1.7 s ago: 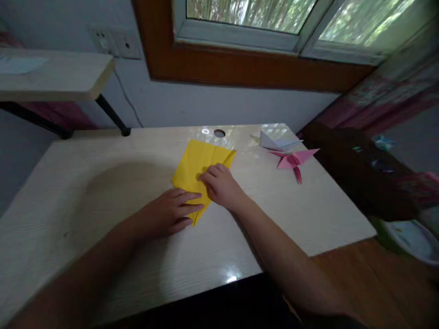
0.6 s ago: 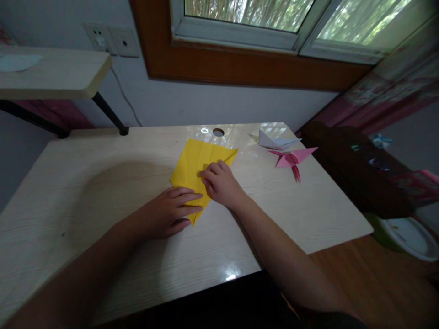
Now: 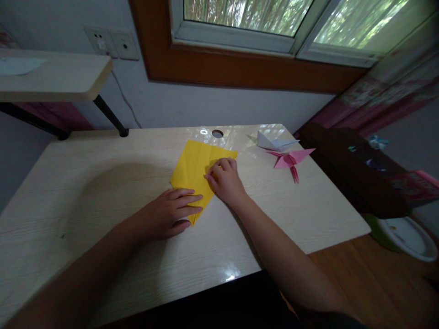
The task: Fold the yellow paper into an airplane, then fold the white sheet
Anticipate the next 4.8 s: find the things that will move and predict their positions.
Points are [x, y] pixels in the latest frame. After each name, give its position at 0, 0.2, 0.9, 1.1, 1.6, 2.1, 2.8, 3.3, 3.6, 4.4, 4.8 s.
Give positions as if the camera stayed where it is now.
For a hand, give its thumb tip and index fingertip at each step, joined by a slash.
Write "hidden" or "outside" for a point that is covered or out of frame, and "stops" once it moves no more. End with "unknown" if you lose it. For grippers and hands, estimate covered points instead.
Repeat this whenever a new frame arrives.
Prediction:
yellow paper sheet: [200, 171] [194, 169] stops
left hand: [189, 223]/[204, 211] [187, 217]/[199, 206] [189, 215]/[198, 198] [188, 214]/[198, 198] [189, 215]/[198, 197] [189, 215]/[198, 198] [189, 215]/[197, 198] [189, 215]/[198, 198] [189, 214]/[199, 197] [184, 219]/[196, 217] [184, 220]/[198, 217]
right hand: [207, 176]/[209, 175] [205, 178]/[206, 181] [203, 186]/[199, 180] [210, 178]/[205, 171] [214, 173]/[212, 161] [210, 182]/[204, 174] [225, 158]/[222, 151] [227, 157]/[227, 146] [213, 184]/[207, 173] [202, 196]/[199, 180] [203, 195]/[200, 180]

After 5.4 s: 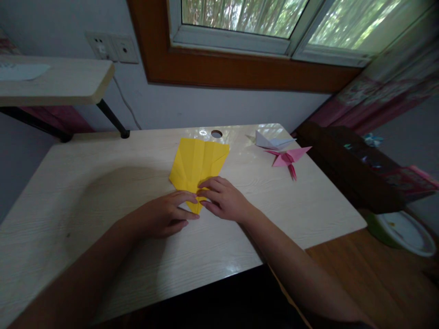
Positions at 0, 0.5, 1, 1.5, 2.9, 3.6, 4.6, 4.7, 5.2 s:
yellow paper sheet: [198, 169] [198, 169] [198, 169] [198, 169] [198, 170] [199, 169] [191, 166] [191, 167] [186, 169]
left hand: [186, 223]/[201, 221] [186, 222]/[198, 221] [185, 222]/[196, 220] [185, 222]/[196, 220] [186, 221]/[199, 220] [185, 223]/[201, 220] [189, 218]/[203, 210] [187, 214]/[200, 207] [179, 203]/[190, 201]
right hand: [204, 203]/[197, 198] [202, 202]/[199, 194] [202, 208]/[196, 200] [202, 207]/[196, 206] [201, 193]/[197, 179] [221, 160]/[217, 149] [203, 191]/[198, 183] [204, 190]/[198, 183] [205, 195]/[198, 190]

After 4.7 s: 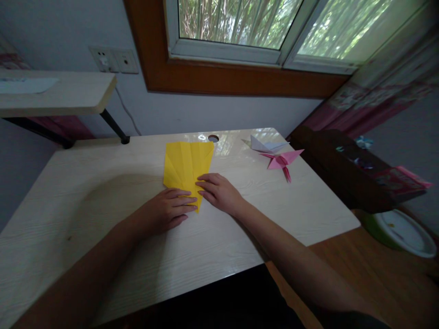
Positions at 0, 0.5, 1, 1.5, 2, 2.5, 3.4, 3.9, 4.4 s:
yellow paper sheet: [189, 170] [183, 173] [181, 176] [180, 177] [175, 178] [173, 180] [175, 177] [170, 180] [197, 171]
left hand: [185, 216]/[197, 209] [177, 205]/[188, 204] [177, 202]/[181, 182] [179, 197]/[184, 180] [178, 195]/[186, 186] [179, 195]/[185, 189] [179, 199]/[180, 188] [175, 193]/[183, 183] [181, 207]/[192, 201]
right hand: [201, 193]/[195, 186] [202, 197]/[195, 192] [201, 204]/[195, 205] [198, 214]/[194, 204] [197, 218]/[192, 209] [194, 226]/[188, 212] [205, 212]/[203, 207] [197, 208]/[198, 210] [204, 189]/[201, 192]

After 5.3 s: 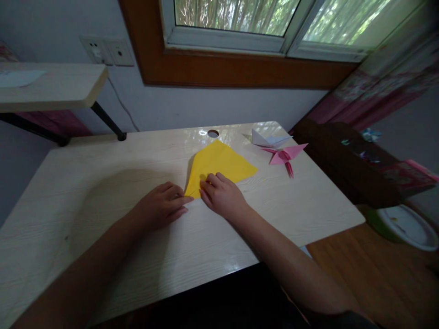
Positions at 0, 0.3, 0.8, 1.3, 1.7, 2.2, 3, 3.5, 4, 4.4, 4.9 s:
yellow paper sheet: [216, 170] [224, 177] [224, 176] [228, 177] [229, 179] [231, 176] stops
left hand: [183, 209]/[192, 201] [181, 202]/[188, 193] [181, 202]/[190, 194] [178, 197]/[186, 192] [177, 194]/[185, 188] [182, 196]/[188, 185] [197, 206]/[199, 191] [194, 202]/[196, 187] stops
right hand: [202, 191]/[203, 187] [205, 189]/[207, 189] [203, 190]/[198, 182] [199, 186]/[186, 173] [202, 186]/[201, 184] [203, 182]/[202, 180] [203, 180]/[203, 178] [204, 179]/[203, 178] [208, 175]/[205, 173] [209, 178]/[208, 178] [211, 178]/[209, 179]

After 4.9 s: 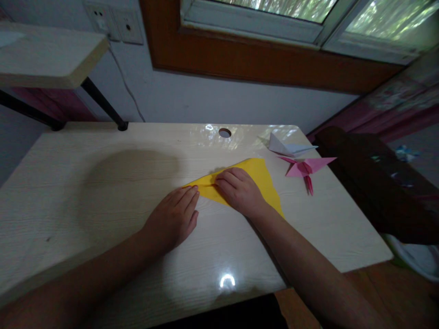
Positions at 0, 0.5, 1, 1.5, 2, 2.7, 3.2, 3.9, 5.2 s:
yellow paper sheet: [242, 186] [242, 187] [244, 192] [243, 194] [243, 193] [243, 193] [243, 193] [243, 194] [231, 183]
left hand: [195, 212]/[201, 194] [195, 211]/[202, 195] [196, 212]/[202, 195] [195, 213]/[202, 197] [194, 213]/[200, 196] [195, 214]/[201, 197] [193, 214]/[199, 195] [194, 213]/[200, 197] [197, 219]/[201, 204]
right hand: [217, 186]/[215, 186] [214, 178]/[209, 169] [215, 179]/[211, 180] [218, 188]/[210, 187] [217, 189]/[210, 186] [218, 189]/[210, 187] [220, 189]/[209, 188] [224, 190]/[211, 189] [217, 209]/[216, 195]

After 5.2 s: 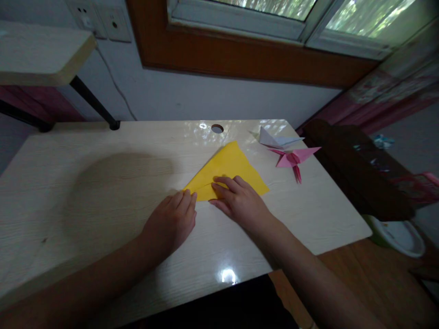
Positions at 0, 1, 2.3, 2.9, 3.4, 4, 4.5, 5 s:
yellow paper sheet: [225, 175] [210, 163] stops
right hand: [213, 201]/[211, 188] [201, 167]/[204, 166] [203, 168]/[205, 171] [211, 166]/[211, 167] [204, 168]/[201, 156] [202, 169]/[199, 162] [203, 170]/[200, 161] [201, 173]/[201, 172]

